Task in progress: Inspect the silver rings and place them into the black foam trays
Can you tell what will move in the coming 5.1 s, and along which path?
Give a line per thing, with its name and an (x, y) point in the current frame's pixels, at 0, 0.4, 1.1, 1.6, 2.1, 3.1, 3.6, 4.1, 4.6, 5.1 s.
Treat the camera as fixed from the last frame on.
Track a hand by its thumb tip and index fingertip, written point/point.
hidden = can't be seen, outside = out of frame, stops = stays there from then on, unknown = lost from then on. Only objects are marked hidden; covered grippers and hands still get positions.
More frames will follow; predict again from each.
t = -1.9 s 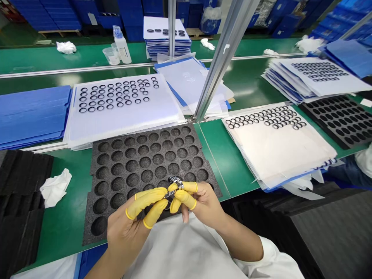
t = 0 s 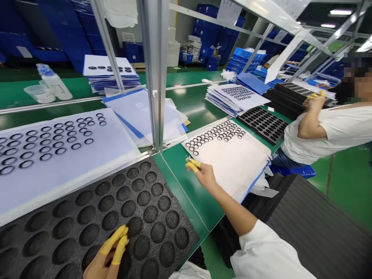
silver ring: (189, 160) (192, 149) stops
silver ring: hidden (99, 268) outside outside outside outside outside outside outside outside
silver ring: hidden (104, 267) outside outside outside outside outside outside outside (141, 269)
right hand: (186, 163)/(183, 167) (109, 275)/(102, 275) outside outside outside outside outside outside outside (153, 263)/(147, 264)

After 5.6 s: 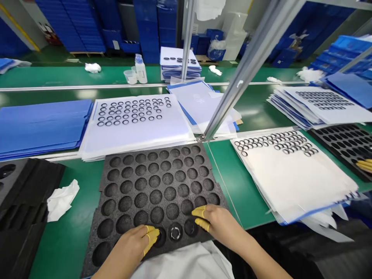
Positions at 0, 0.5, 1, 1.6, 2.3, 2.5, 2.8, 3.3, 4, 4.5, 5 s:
bunch of silver rings: hidden hidden hidden hidden hidden hidden (143, 149) (156, 183) (171, 197) (172, 210) (168, 220)
left hand: (146, 233)/(158, 231) (110, 126)/(107, 123) (112, 125)/(108, 121) (120, 126)/(117, 121) (129, 124)/(125, 119) unknown
right hand: (196, 215)/(191, 212) (186, 129)/(183, 129) (163, 116)/(163, 117) (155, 118)/(155, 116) (146, 120)/(147, 116) (144, 116)/(146, 116) (147, 143)/(154, 155) (155, 181)/(154, 192) (157, 208)/(159, 200) (177, 193)/(166, 242) (172, 203)/(173, 258)

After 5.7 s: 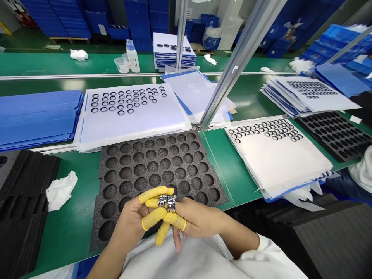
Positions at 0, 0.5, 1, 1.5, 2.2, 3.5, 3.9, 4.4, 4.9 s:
bunch of silver rings: (167, 203) (165, 209) (166, 204) (163, 211) (165, 203) (171, 208) (174, 209) (174, 210) (178, 205)
left hand: (165, 212)/(168, 190) (169, 221)/(173, 199) (167, 210)/(169, 193) (166, 219)/(167, 196) (166, 213)/(166, 187) (172, 223)/(172, 189) (177, 225)/(177, 197) (176, 223)/(177, 198) (171, 224)/(168, 197)
right hand: (160, 222)/(153, 226) (170, 230)/(166, 231) (169, 205)/(163, 223) (162, 215)/(159, 232) (159, 213)/(147, 223) (170, 213)/(174, 232) (172, 213)/(177, 235) (169, 221)/(154, 229) (173, 217)/(160, 227)

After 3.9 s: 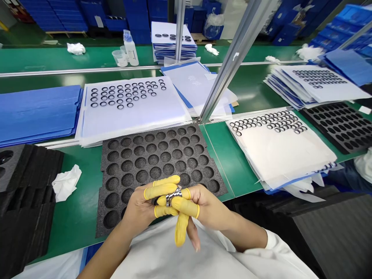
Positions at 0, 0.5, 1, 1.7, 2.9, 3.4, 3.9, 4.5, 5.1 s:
bunch of silver rings: (173, 197) (174, 198) (177, 193) (182, 196) (184, 196) (187, 184) (180, 195) (176, 200) (176, 201)
left hand: (177, 212)/(176, 185) (176, 210)/(176, 187) (172, 212)/(168, 186) (173, 207)/(170, 183) (175, 207)/(174, 185) (177, 206)/(177, 191) (171, 210)/(173, 188) (175, 212)/(176, 186) (171, 218)/(175, 184)
right hand: (171, 199)/(176, 220) (168, 207)/(155, 216) (172, 202)/(160, 213) (177, 207)/(167, 219) (181, 211)/(179, 225) (188, 195)/(170, 202) (176, 211)/(167, 221) (179, 208)/(161, 223) (173, 216)/(164, 225)

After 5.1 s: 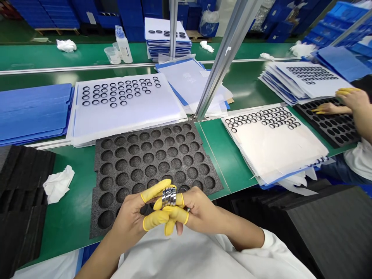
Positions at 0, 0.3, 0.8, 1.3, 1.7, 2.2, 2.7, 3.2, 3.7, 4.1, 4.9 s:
bunch of silver rings: (169, 197) (168, 200) (170, 198) (171, 200) (174, 197) (171, 200) (171, 198) (173, 190) (175, 193) (180, 187) (182, 185)
left hand: (164, 214)/(169, 180) (170, 212)/(171, 184) (171, 209)/(174, 186) (173, 210)/(176, 185) (171, 216)/(176, 182) (171, 214)/(174, 180) (172, 210)/(175, 179) (159, 201)/(166, 177) (159, 197)/(167, 185) (160, 194)/(165, 186) (164, 184)/(175, 176)
right hand: (164, 212)/(157, 221) (165, 213)/(169, 226) (172, 204)/(161, 221) (170, 208)/(164, 221) (168, 213)/(165, 226) (172, 221)/(172, 229) (172, 220)/(161, 224) (171, 203)/(168, 217) (170, 208)/(164, 216) (174, 199)/(177, 210) (174, 198)/(167, 206)

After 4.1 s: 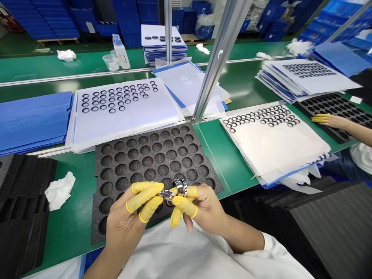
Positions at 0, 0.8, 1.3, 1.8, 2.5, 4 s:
bunch of silver rings: (177, 190) (178, 188) (179, 191) (178, 191) (173, 194) (173, 197)
left hand: (157, 197)/(161, 190) (160, 187)/(171, 179) (164, 188)/(175, 179) (163, 197)/(172, 173) (175, 208)/(172, 181) (174, 212)/(169, 182)
right hand: (170, 202)/(174, 213) (169, 201)/(164, 209) (169, 205)/(167, 214) (169, 203)/(166, 210) (170, 206)/(175, 216) (172, 208)/(179, 224)

